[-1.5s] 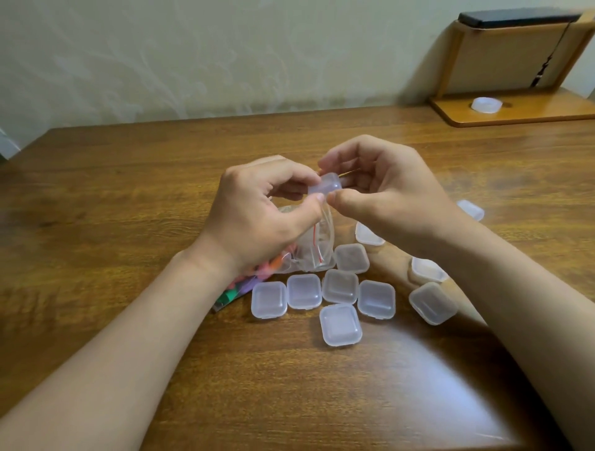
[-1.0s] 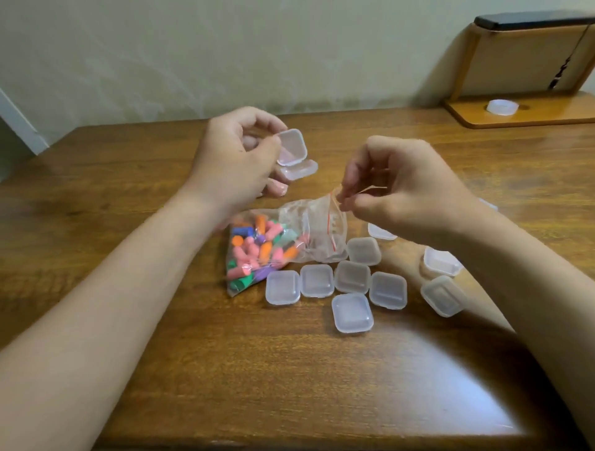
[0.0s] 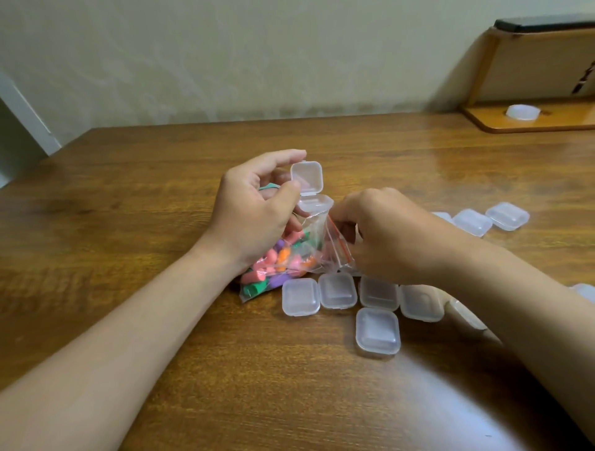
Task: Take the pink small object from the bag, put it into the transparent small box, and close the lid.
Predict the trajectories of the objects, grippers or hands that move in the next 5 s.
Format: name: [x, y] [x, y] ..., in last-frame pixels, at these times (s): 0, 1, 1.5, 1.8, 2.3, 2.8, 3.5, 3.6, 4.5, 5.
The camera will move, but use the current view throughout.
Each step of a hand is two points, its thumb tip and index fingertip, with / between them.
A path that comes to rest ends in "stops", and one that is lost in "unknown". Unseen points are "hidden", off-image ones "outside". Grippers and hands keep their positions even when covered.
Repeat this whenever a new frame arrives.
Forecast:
small transparent hinged box: [311, 188] [304, 184] [321, 190] [321, 189] [295, 176] [291, 174] [296, 174] [297, 175] [302, 176] [311, 176]
pink foam earplug: hidden [364, 189] [324, 203] [324, 205] [298, 183] [296, 181] [302, 182] [303, 182] [310, 186] [315, 194]
pink foam earplug: hidden hidden hidden hidden hidden hidden hidden hidden [346, 180] [316, 196]
left hand: [294, 185]/[302, 157] [285, 183]/[294, 151] [308, 193]/[318, 154] [316, 198]/[321, 151] [298, 177]/[287, 140] [294, 174]/[283, 137] [299, 174]/[286, 140] [299, 175]/[286, 139] [302, 181]/[293, 139] [311, 182]/[310, 154]
right hand: [338, 239]/[350, 248] [361, 186]/[369, 187] [334, 203]/[334, 201] [329, 205]/[331, 204] [357, 222]/[353, 222] [335, 210]/[338, 228] [326, 227]/[328, 237] [324, 226]/[327, 236] [349, 179]/[357, 174] [332, 197]/[321, 194]

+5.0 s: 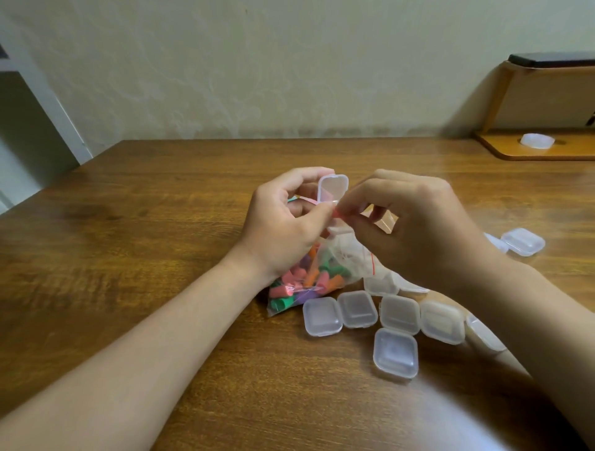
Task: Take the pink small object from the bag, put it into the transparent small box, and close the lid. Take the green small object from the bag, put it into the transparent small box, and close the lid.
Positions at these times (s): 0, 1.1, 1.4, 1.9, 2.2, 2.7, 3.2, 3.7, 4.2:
small transparent hinged box: [332, 194] [347, 194] [349, 197] [349, 196] [348, 199] [351, 195] [342, 215] [332, 207] [331, 205]
pink foam earplug: [335, 212] [346, 196] [348, 198] [348, 197] [346, 199] [350, 195] [342, 214] [331, 206] [331, 204]
pink foam earplug: [337, 214] [351, 199] [351, 201] [352, 200] [352, 199] [353, 197] [343, 217] [332, 210] [332, 208]
left hand: [332, 200]/[332, 174] [342, 207]/[347, 180] [337, 207]/[345, 180] [338, 208]/[346, 183] [337, 208]/[346, 185] [300, 194]/[314, 163] [286, 204]/[305, 208] [281, 200]/[294, 193] [284, 201]/[295, 187]
right hand: [352, 215]/[341, 212] [354, 200]/[354, 173] [357, 201]/[356, 185] [357, 201]/[354, 185] [358, 200]/[354, 190] [349, 194]/[357, 187] [352, 207]/[347, 206] [356, 219]/[335, 209] [354, 224]/[335, 202]

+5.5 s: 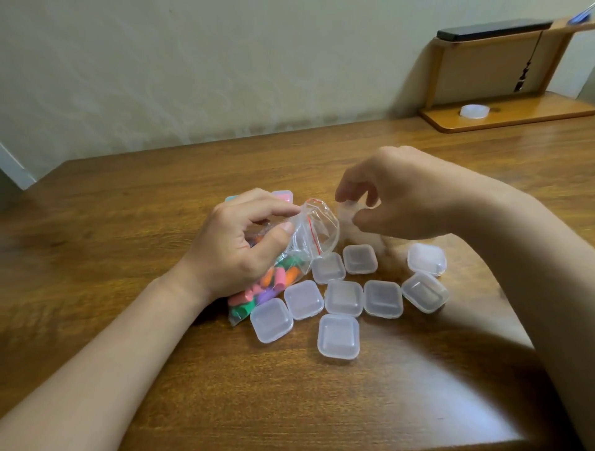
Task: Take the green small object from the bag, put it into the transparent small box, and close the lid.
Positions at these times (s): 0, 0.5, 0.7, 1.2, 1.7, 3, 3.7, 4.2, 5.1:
small transparent hinged box: [351, 216] [296, 193] [291, 189] [288, 199] [290, 203] [288, 193] [284, 196] [269, 196] [279, 210]
left hand: [287, 220]/[297, 210] [297, 209]/[286, 177] [284, 202]/[283, 174] [286, 208]/[280, 181] [289, 211]/[284, 185] [286, 203]/[275, 167] [250, 178]/[267, 169] [250, 187]/[253, 153] [260, 199]/[269, 173]
right hand: [350, 212]/[331, 196] [292, 203]/[295, 180] [316, 198]/[296, 174] [302, 212]/[290, 184] [304, 218]/[291, 190] [296, 208]/[272, 181] [302, 213]/[272, 189] [314, 236]/[311, 234] [315, 243]/[303, 256]

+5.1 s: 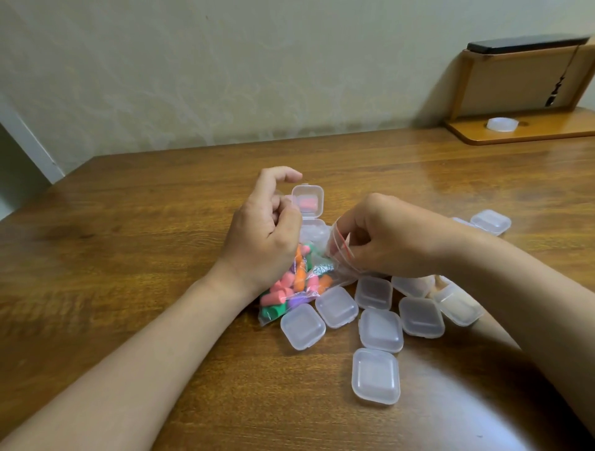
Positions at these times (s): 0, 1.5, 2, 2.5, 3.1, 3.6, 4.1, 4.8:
small transparent hinged box: [310, 214] [313, 212] [323, 202] [319, 201] [302, 207] [303, 208] stops
green foam earplug: hidden [340, 200] [322, 216] [323, 214] [307, 211] stops
left hand: [291, 202]/[302, 177] [296, 201]/[308, 174] [309, 200]/[317, 193] [316, 207]/[310, 202] [305, 209]/[300, 194] [304, 206]/[298, 196] [303, 203]/[296, 193] [301, 208]/[297, 199]
right hand: [344, 249]/[332, 261] [348, 195]/[348, 198] [329, 212]/[334, 218] [332, 210]/[330, 217] [341, 245]/[341, 256] [335, 241]/[349, 263] [324, 235]/[319, 238] [323, 234]/[337, 244]

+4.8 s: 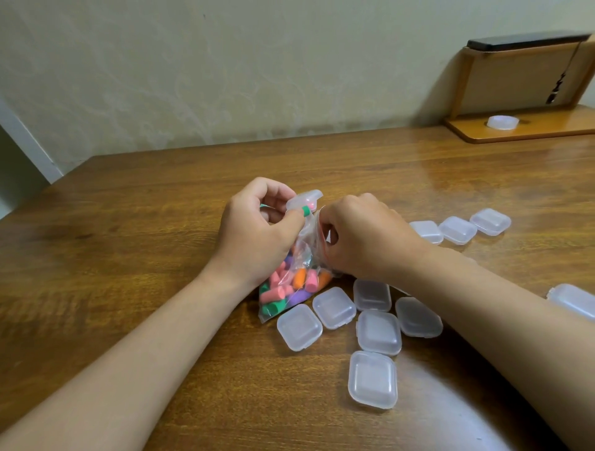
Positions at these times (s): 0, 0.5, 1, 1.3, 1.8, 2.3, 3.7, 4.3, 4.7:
small transparent hinged box: [305, 206] [297, 213] [295, 211] [296, 211] [303, 204] [309, 204] [313, 199] [318, 200] [318, 201]
green foam earplug: [306, 211] [300, 210] [299, 209] [299, 209] [308, 211] [311, 215] [317, 202] stops
green foam earplug: hidden [320, 241] [346, 219] [362, 182] [315, 220] [312, 222] [316, 206] [322, 204] [322, 204]
clear zip bag of colorful earplugs: [297, 270] [303, 264] [314, 257] [315, 268] stops
left hand: [299, 207]/[295, 199] [294, 206]/[293, 198] [293, 204]/[290, 197] [293, 204]/[291, 198] [301, 201]/[302, 197] [302, 202]/[316, 196] [303, 199]/[310, 184] [308, 206]/[314, 186] [310, 206]/[313, 190]
right hand: [321, 234]/[335, 244] [332, 229]/[339, 235] [363, 216]/[360, 221] [370, 186]/[372, 189] [329, 217]/[325, 215] [324, 218]/[318, 216] [321, 207]/[312, 179] [327, 205]/[319, 188] [326, 200]/[318, 188]

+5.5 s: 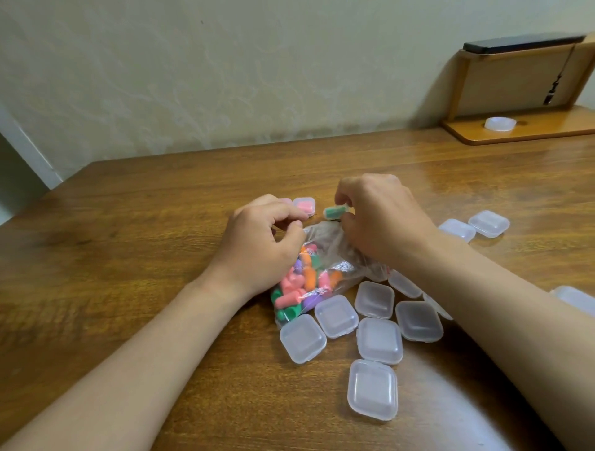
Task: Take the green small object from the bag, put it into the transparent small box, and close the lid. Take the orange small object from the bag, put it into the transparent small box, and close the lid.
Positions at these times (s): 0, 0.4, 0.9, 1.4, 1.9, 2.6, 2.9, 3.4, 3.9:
small transparent hinged box: hidden [431, 231] [431, 231] [431, 231] [431, 231] [409, 193] [374, 193] [348, 188] [343, 191]
left hand: [296, 220]/[310, 214] [296, 221]/[308, 217] [300, 221]/[310, 218] [300, 213]/[313, 216] [366, 216]/[371, 213] [371, 209]/[367, 186] [359, 204]/[353, 173] [339, 202]/[332, 182] [311, 172]/[320, 167]
right hand: [353, 208]/[339, 198] [352, 211]/[337, 201] [352, 213]/[336, 201] [354, 201]/[332, 189] [414, 224]/[389, 207] [374, 192]/[379, 174] [352, 205]/[353, 175] [354, 192]/[343, 175] [355, 212]/[337, 187]

